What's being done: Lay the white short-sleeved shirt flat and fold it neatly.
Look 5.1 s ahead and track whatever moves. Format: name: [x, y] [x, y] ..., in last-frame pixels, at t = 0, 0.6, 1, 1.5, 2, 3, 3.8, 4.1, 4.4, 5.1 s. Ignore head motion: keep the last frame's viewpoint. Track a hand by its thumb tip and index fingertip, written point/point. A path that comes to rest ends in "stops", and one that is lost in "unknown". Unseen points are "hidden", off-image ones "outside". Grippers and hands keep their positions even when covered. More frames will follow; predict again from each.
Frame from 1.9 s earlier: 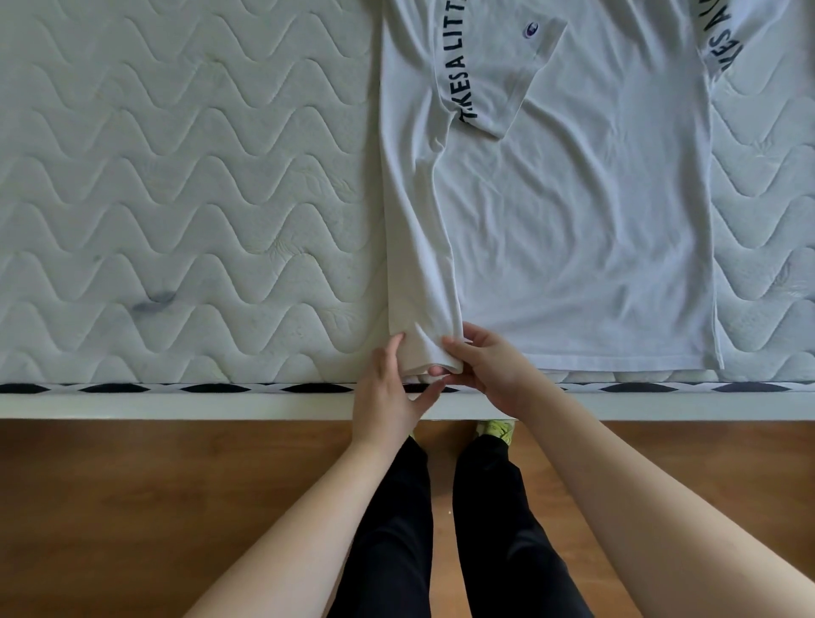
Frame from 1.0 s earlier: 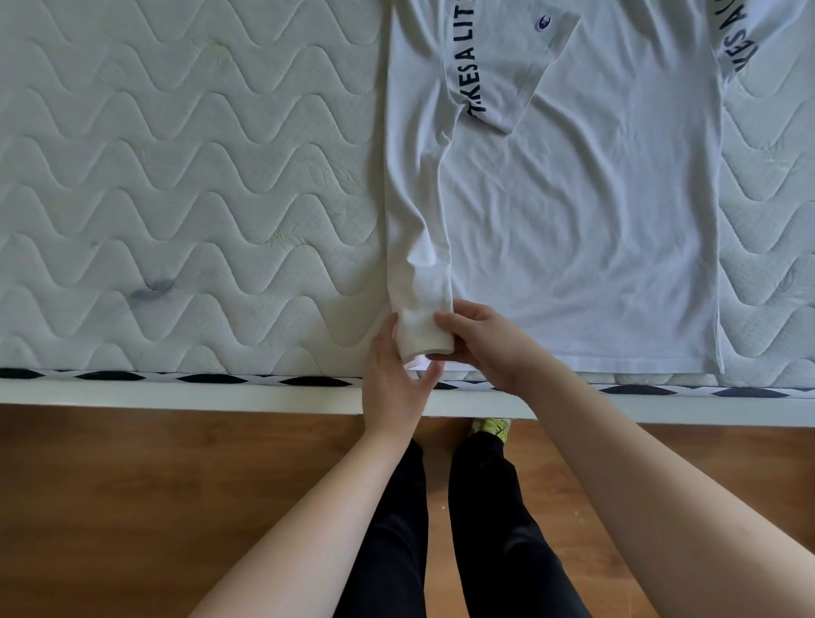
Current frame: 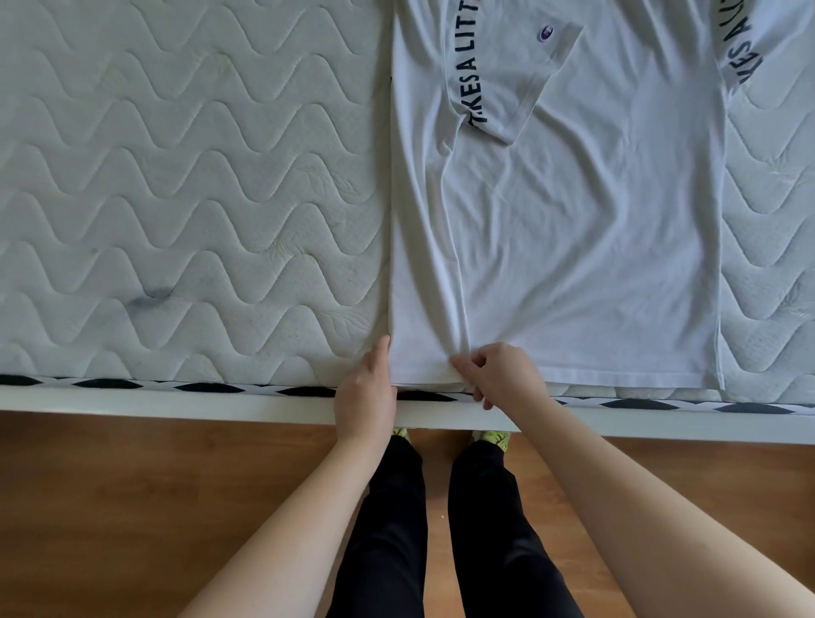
white short-sleeved shirt with black lettering: [558, 158] [555, 150] [557, 146] [560, 148] [565, 141] [565, 138] [570, 139] [568, 151] [565, 149] [564, 144]
left hand: [385, 392]/[381, 344] [409, 261]/[402, 221] [427, 266]/[422, 211] [475, 162]/[458, 155] [433, 76]/[450, 80] outside [434, 96]/[402, 94] [392, 103]/[388, 101] [414, 63]/[401, 88] [410, 59]/[400, 76]
right hand: [455, 356]/[467, 381] [450, 197]/[457, 189] [471, 193]/[474, 198] [504, 107]/[506, 122] [541, 59]/[549, 87] [593, 18]/[592, 35] [484, 127]/[495, 118] [471, 129]/[488, 121] [463, 109]/[464, 120] [440, 108]/[430, 125]

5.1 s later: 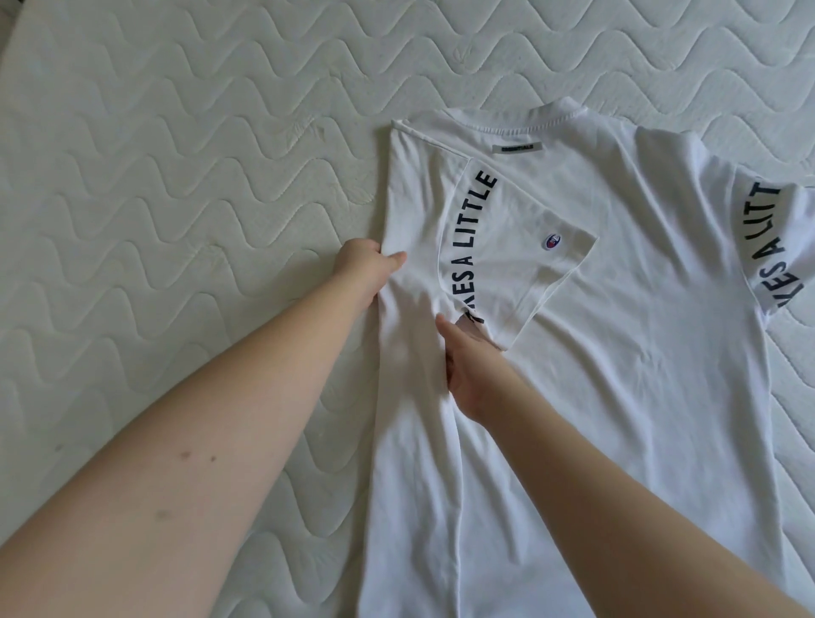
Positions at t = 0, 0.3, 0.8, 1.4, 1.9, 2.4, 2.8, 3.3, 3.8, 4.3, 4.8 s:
white short-sleeved shirt with black lettering: [573, 359] [573, 364] [570, 377] [558, 403] [551, 400] [556, 389] [564, 370] [562, 364] [564, 352] [567, 349] [569, 349]
left hand: [404, 251]/[395, 261] [395, 261]/[394, 269] [379, 418]/[389, 435] [378, 558]/[388, 561] [372, 595]/[372, 611] [375, 458]/[366, 434] [450, 337]/[430, 290] [474, 327]/[475, 277] [395, 232]/[398, 220] [418, 188]/[414, 194] [417, 286]/[413, 277]
right hand: [431, 318]/[421, 328] [429, 349]/[425, 353] [421, 465]/[418, 455] [390, 612]/[384, 596] outside [432, 484]/[448, 472] [525, 348]/[545, 334] [561, 231]/[564, 232] [487, 276]/[473, 243] [462, 319]/[440, 272] [512, 327]/[511, 295]

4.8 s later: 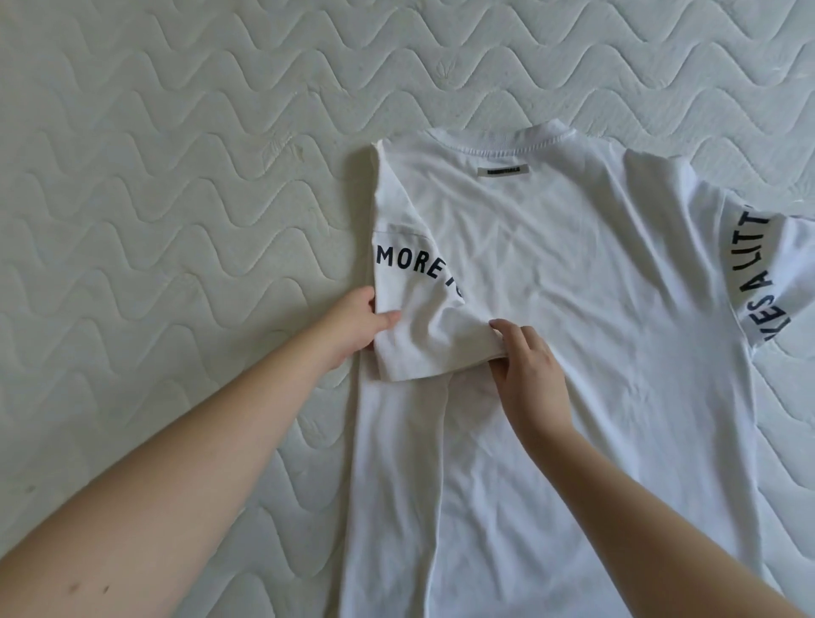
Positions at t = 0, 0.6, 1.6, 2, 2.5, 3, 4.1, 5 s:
white short-sleeved shirt with black lettering: [555, 382] [555, 384] [553, 378] [552, 379] [551, 378] [551, 375] [551, 406] [559, 448]
left hand: [400, 314]/[397, 304] [376, 245]/[369, 256] [388, 164]/[387, 150] [383, 159]/[378, 155] [381, 165]/[383, 167] [384, 163]/[379, 162] [371, 424]/[358, 421] outside
right hand: [497, 360]/[496, 326] [493, 363]/[485, 332] [448, 325]/[464, 306] [446, 313]/[469, 321] [450, 333]/[484, 344] [459, 340]/[490, 347] [485, 498]/[487, 466] outside

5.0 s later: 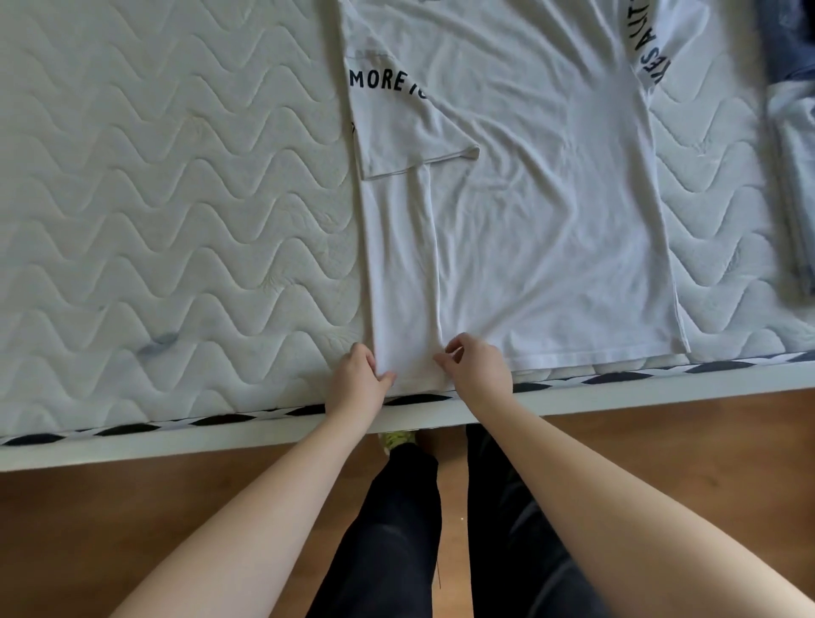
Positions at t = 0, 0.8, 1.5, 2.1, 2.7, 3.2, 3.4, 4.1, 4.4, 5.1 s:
white short-sleeved shirt with black lettering: [512, 166] [529, 170] [547, 159] [510, 149] [498, 144] [508, 149] [509, 150] [503, 153] [503, 153] [492, 156]
left hand: [389, 366]/[369, 368] [587, 248]/[583, 241] [646, 215]/[632, 210] [545, 264]/[543, 262] [544, 307]/[537, 313] [558, 338]/[545, 338] [557, 349]/[545, 353] [550, 292]/[540, 304] [572, 187]/[571, 194] [566, 157]/[563, 121]
right hand: [439, 350]/[448, 352] [657, 281]/[688, 264] [650, 314]/[644, 304] [585, 374]/[567, 339] [575, 372]/[584, 327] [611, 363]/[609, 350] [613, 370]/[611, 361] [632, 291]/[630, 269] [639, 190]/[639, 170] [642, 20]/[641, 37]

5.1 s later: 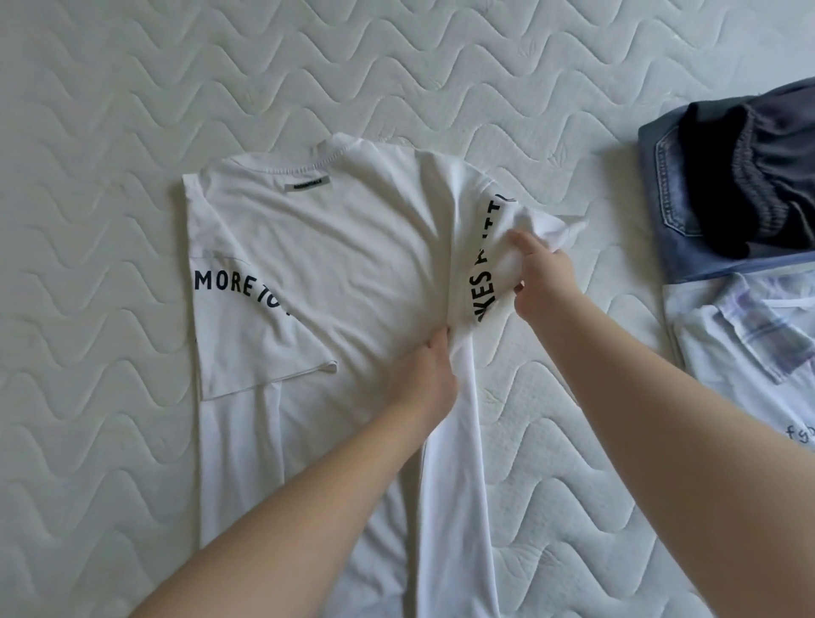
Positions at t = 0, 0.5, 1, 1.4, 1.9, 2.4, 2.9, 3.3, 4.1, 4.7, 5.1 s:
white short-sleeved shirt with black lettering: [337, 389] [333, 379] [335, 373] [330, 372] [333, 369] [335, 366] [339, 370] [337, 381] [327, 413] [327, 408] [332, 389]
left hand: [441, 366]/[439, 321] [364, 330]/[381, 317] [369, 250]/[347, 238] [297, 243]/[300, 219] [438, 179]/[415, 159] [432, 165]/[424, 146] [391, 354]/[387, 377] [423, 487]/[404, 513] outside/[419, 613] [415, 545]/[401, 563] [411, 469]/[397, 476]
right hand: [507, 230]/[516, 236] [359, 235]/[359, 206] [439, 235]/[458, 209] [430, 222]/[448, 203] [440, 253]/[443, 254] [436, 273]/[445, 255] [463, 334]/[464, 322] [474, 494]/[477, 478] [482, 615]/outside [485, 544]/[503, 547] [469, 459]/[492, 459]

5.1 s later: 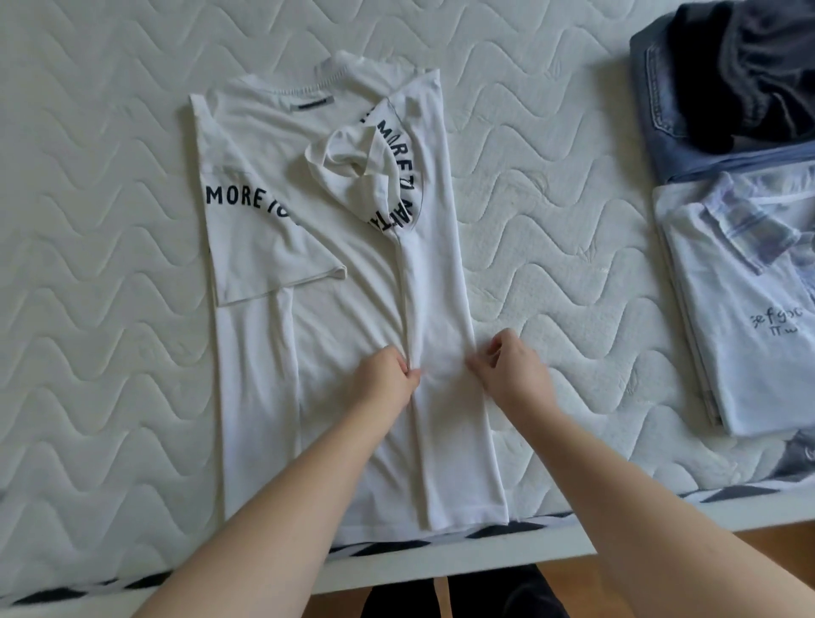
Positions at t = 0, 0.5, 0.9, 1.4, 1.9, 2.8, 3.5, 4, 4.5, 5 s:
white short-sleeved shirt with black lettering: [341, 287] [339, 290] [337, 274] [336, 271] [335, 276] [331, 275] [330, 270] [332, 277] [333, 267] [335, 271]
left hand: [417, 367]/[404, 371] [375, 170]/[365, 152] [378, 188]/[351, 209] [326, 218]/[321, 221] [285, 164]/[297, 153] [287, 153]/[293, 162] [364, 183]/[383, 163] [415, 231]/[430, 221] [365, 222]/[355, 198] [352, 256]/[371, 226]
right hand: [471, 354]/[492, 354] [447, 235]/[440, 226] [413, 196]/[411, 170] [374, 177]/[376, 184] [369, 250]/[364, 249] [369, 251]/[378, 255] [425, 204]/[409, 194] [427, 155]/[427, 144] [421, 155]/[423, 120] [393, 200]/[397, 160]

